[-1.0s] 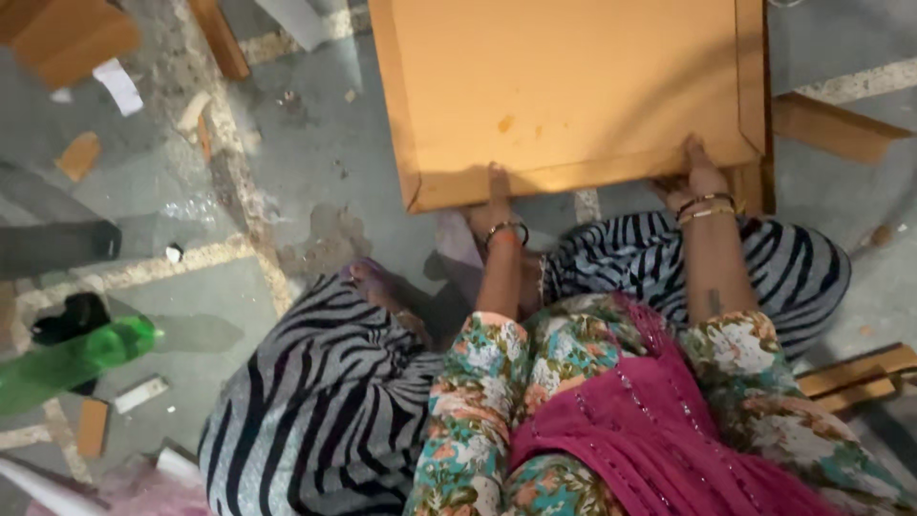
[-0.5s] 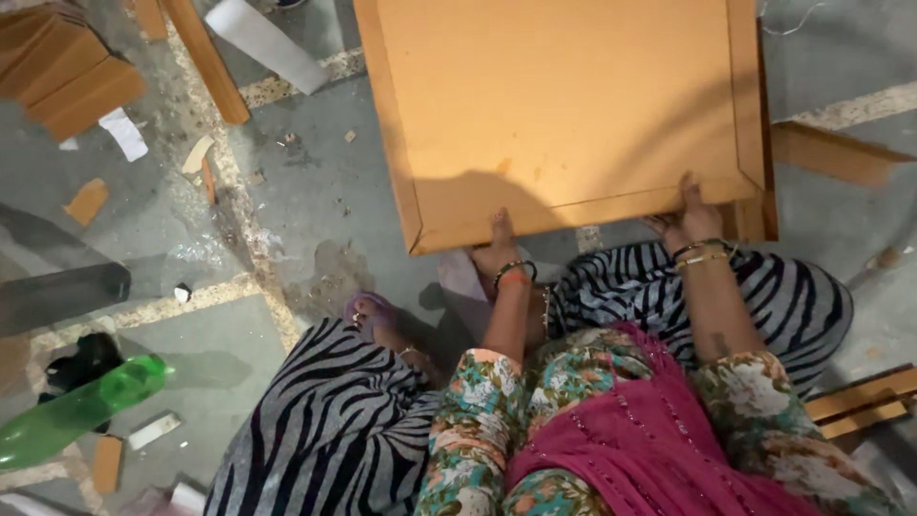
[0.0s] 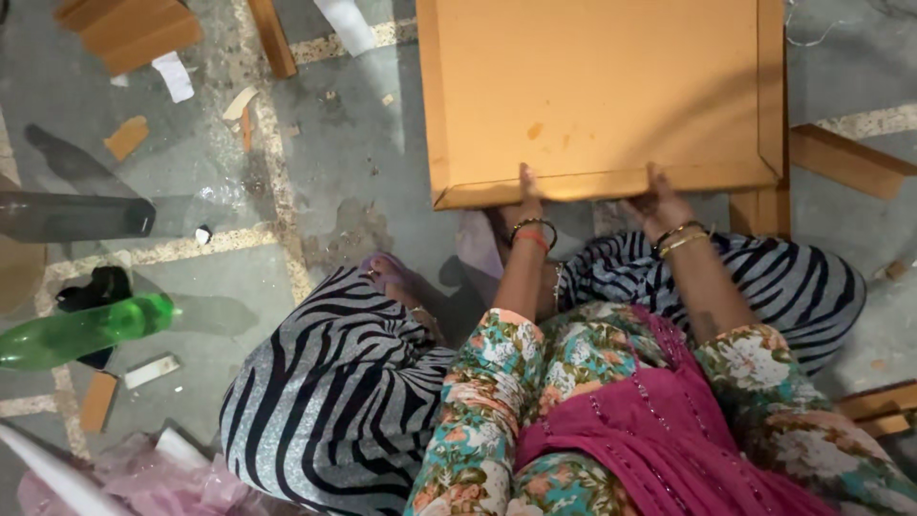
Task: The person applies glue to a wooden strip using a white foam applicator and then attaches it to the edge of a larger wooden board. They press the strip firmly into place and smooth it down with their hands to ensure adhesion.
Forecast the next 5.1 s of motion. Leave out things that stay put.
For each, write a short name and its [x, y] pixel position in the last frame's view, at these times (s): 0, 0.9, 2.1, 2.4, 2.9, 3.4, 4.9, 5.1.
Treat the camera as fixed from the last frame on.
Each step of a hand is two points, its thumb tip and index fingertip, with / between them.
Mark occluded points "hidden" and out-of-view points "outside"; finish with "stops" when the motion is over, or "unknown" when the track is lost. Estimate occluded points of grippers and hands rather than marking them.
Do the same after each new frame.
large orange-brown board with edge strips: [602, 64] outside outside outside outside outside outside outside
left hand: [532, 166]/[516, 169] [553, 168]/[548, 171] [562, 160]/[561, 164] [571, 146]/[573, 158] [578, 151]/[572, 148] [570, 150]/[567, 154] [539, 150]/[527, 156] [538, 155]/[532, 160]
right hand: [658, 164]/[642, 162] [620, 168]/[605, 167] [687, 135]/[683, 140] [692, 123]/[693, 128] [663, 148]/[645, 152] [618, 146]/[588, 162] [707, 133]/[700, 137] [705, 130]/[701, 136]

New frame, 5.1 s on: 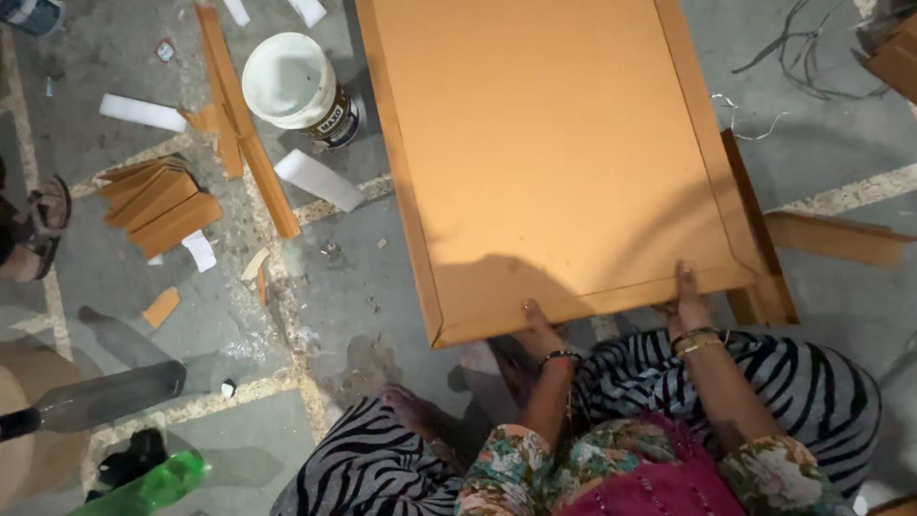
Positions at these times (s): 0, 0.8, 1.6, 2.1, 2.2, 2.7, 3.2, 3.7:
left hand: [529, 302]/[524, 304] [538, 299]/[560, 299] [564, 301]/[578, 308] [552, 304]/[551, 297] [545, 305]/[540, 302] [537, 310]/[527, 313] [539, 307]/[536, 316] [556, 307]/[572, 311]
right hand: [682, 264]/[681, 263] [612, 281]/[582, 293] [599, 294]/[590, 284] [660, 281]/[645, 281] [678, 278]/[668, 274] [680, 280]/[666, 275] [677, 275]/[664, 271] [630, 296]/[601, 303]

